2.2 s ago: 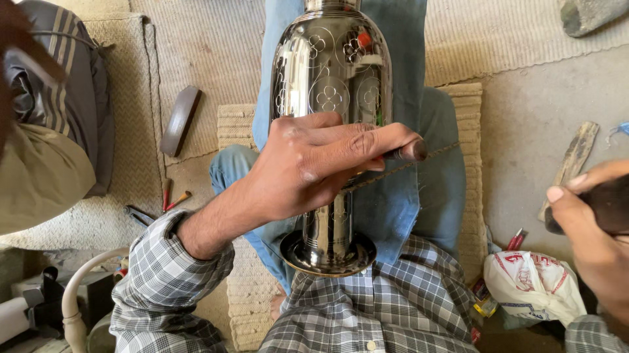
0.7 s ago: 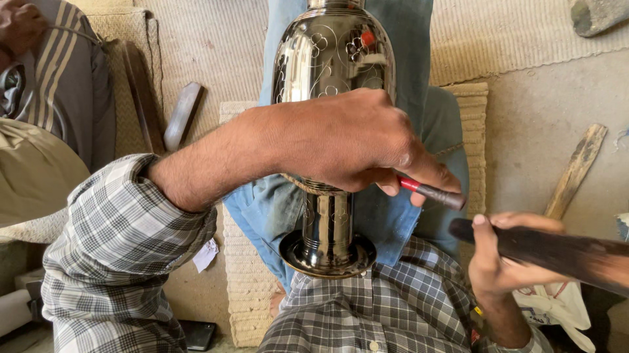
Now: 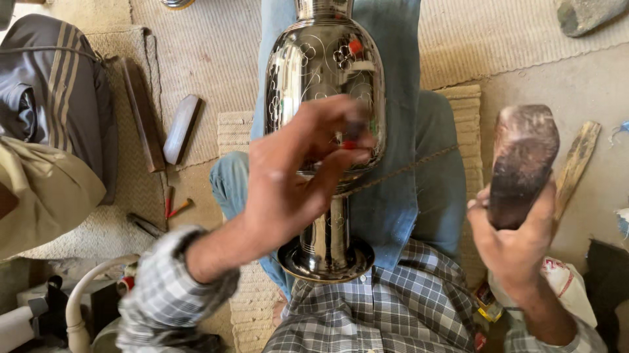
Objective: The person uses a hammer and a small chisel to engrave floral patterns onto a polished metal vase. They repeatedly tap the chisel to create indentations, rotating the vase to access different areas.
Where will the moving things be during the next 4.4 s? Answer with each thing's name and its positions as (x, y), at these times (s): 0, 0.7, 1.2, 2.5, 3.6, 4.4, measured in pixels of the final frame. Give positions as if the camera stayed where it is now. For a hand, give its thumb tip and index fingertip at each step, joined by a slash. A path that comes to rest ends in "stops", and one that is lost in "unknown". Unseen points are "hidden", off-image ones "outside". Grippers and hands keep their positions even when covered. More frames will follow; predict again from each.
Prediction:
small chisel with red band: (351, 140) (309, 190) hidden (379, 152) (396, 177) (394, 192)
dark wooden mallet: (521, 167) (451, 151) (475, 157) (538, 187) (455, 192) (462, 217)
polished engraved metal vase: (324, 90) (322, 85) (323, 100) (316, 96) (309, 90) (311, 91)
left hand: (350, 144)/(364, 120) (338, 161)/(323, 140) (366, 163)/(382, 146) (355, 152)/(392, 130) (382, 186)/(427, 173) (380, 196)/(434, 196)
right hand: (476, 199)/(536, 166) (554, 176)/(533, 140) (539, 195)/(560, 177) (457, 219)/(515, 205) (419, 217)/(467, 201) (423, 216)/(480, 216)

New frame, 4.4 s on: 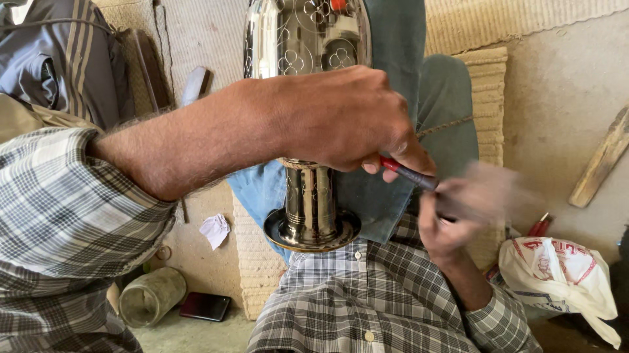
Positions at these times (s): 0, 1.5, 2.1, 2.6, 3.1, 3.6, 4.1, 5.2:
small chisel with red band: (395, 167) (407, 142) (398, 156) (405, 139) (339, 125) (343, 136) (379, 130) (393, 142)
dark wooden mallet: (477, 196) (494, 173) (534, 198) (461, 157) (483, 130) (465, 141) (469, 144) (523, 179)
left hand: (380, 170)/(438, 172) (393, 151)/(452, 133) (385, 167)/(437, 162) (377, 128)/(430, 122) (346, 133)/(344, 104) (345, 140)/(352, 117) (368, 132)/(400, 103) (364, 148)/(433, 123)
right hand: (435, 194)/(495, 196) (440, 192)/(503, 178) (440, 198)/(518, 193) (444, 192)/(481, 180) (493, 171)/(566, 140) (509, 188)/(511, 167) (491, 192)/(521, 145) (454, 207)/(499, 190)

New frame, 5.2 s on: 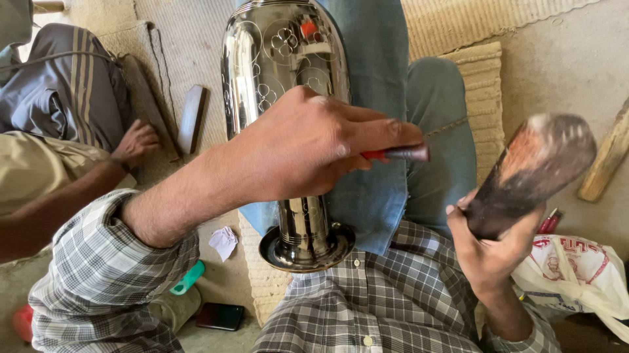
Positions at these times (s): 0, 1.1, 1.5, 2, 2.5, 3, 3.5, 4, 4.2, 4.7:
small chisel with red band: (383, 154) (393, 162) (397, 173) (340, 98) (357, 131) (363, 139) (379, 143) (390, 156) (400, 165) (398, 166)
dark wooden mallet: (526, 176) (482, 178) (506, 197) (540, 206) (543, 151) (585, 172) (564, 105) (478, 160) (561, 159) (523, 169)
polished engraved metal vase: (286, 78) (291, 83) (294, 84) (290, 89) (291, 90) (291, 94) stops
left hand: (357, 160)/(421, 134) (385, 169)/(424, 159) (391, 180)/(438, 168) (345, 109)/(358, 63) (354, 148)/(376, 99) (351, 150)/(379, 103) (374, 157)/(401, 113) (379, 173)/(431, 135) (371, 166)/(433, 145) (351, 162)/(427, 142)
right hand: (457, 207)/(502, 189) (435, 207)/(473, 188) (452, 204)/(492, 191) (458, 191)/(481, 189) (467, 186)/(499, 181) (520, 177)/(557, 159) (492, 175)/(532, 139) (471, 195)/(511, 161) (480, 199)/(569, 156) (468, 196)/(522, 158)

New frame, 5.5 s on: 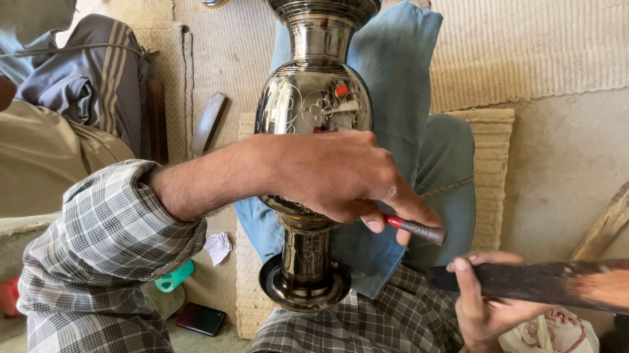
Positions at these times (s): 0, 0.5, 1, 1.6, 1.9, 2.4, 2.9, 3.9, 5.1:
small chisel with red band: (401, 224) (400, 200) (355, 189) (346, 176) (349, 177) (379, 185) (393, 194) (398, 201) (371, 179)
dark wooden mallet: (541, 282) (500, 219) (519, 169) (483, 160) (571, 108) (498, 170) (471, 204) (485, 220) (566, 179)
polished engraved metal vase: (314, 123) (313, 133) (313, 137) (312, 136) (312, 135) (312, 138) (311, 134) (311, 129) (312, 138)
left hand: (385, 234)/(443, 233) (385, 209)/(424, 187) (351, 198)/(366, 168) (353, 182)/(347, 151) (353, 187)/(350, 150) (369, 192)/(398, 151) (383, 217)/(426, 177) (386, 213)/(438, 188) (357, 187)/(397, 147)
right hand: (466, 261)/(530, 251) (474, 244)/(521, 219) (516, 213)/(556, 174) (516, 196)/(536, 135) (520, 190)/(536, 171) (497, 216)/(522, 161) (471, 237)/(501, 204) (448, 253)/(481, 222) (498, 206)/(520, 197)

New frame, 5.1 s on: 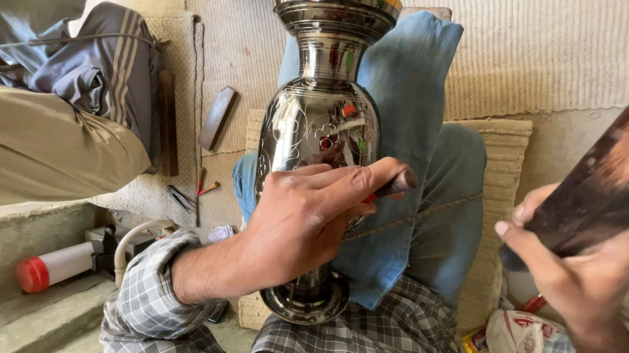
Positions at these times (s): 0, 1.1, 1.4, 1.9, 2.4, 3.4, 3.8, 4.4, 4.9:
small chisel with red band: (375, 194) (350, 194) (342, 191) (314, 193) (349, 186) (389, 195) (406, 218) (403, 237) (405, 191)
dark wooden mallet: (580, 201) (467, 166) (476, 161) (592, 71) (490, 110) (562, 170) (504, 216) (541, 270) (489, 192)
polished engraved metal vase: (318, 149) (316, 150) (315, 147) (320, 151) (318, 147) (320, 144) (322, 137) (323, 130) (322, 146)
left hand: (362, 199)/(405, 165) (356, 200)/(355, 167) (346, 191)/(345, 162) (338, 195)/(301, 174) (353, 194)/(350, 161) (382, 216)/(424, 167) (393, 231)/(448, 214) (392, 245)/(450, 252) (378, 203)/(421, 170)
right hand: (506, 222)/(529, 214) (563, 204)/(543, 138) (543, 194)/(519, 127) (554, 152)/(502, 99) (564, 178)/(503, 127) (502, 236)/(523, 194) (466, 250)/(506, 213) (470, 259)/(540, 246) (495, 226)/(536, 190)

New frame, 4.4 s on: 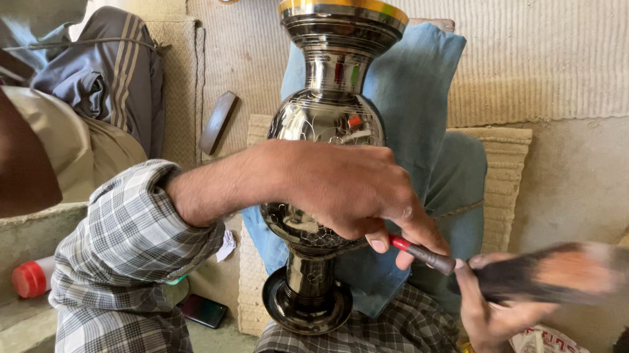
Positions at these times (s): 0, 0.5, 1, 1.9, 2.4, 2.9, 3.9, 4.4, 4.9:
small chisel with red band: (405, 245) (407, 199) (346, 184) (365, 186) (392, 196) (409, 226) (391, 190) (352, 184) (235, 176)
dark wooden mallet: (541, 277) (490, 199) (466, 149) (531, 96) (512, 178) (522, 230) (496, 170) (473, 144) (560, 250)
polished engraved metal vase: (325, 137) (326, 154) (320, 148) (324, 153) (324, 154) (326, 138) (327, 150) (323, 148) (337, 160)
left hand: (394, 253)/(453, 260) (381, 211)/(424, 179) (351, 195)/(348, 157) (362, 196)/(375, 153) (374, 207)/(421, 169) (394, 238)/(456, 232) (368, 198)/(417, 157) (342, 189)/(346, 152) (253, 181)/(224, 159)
right hand: (470, 265)/(539, 252) (496, 233)/(536, 198) (529, 192)/(501, 127) (559, 188)/(552, 126) (530, 228)/(535, 182) (478, 258)/(527, 232) (512, 221)/(534, 177) (532, 196)/(542, 151) (474, 236)/(521, 229)

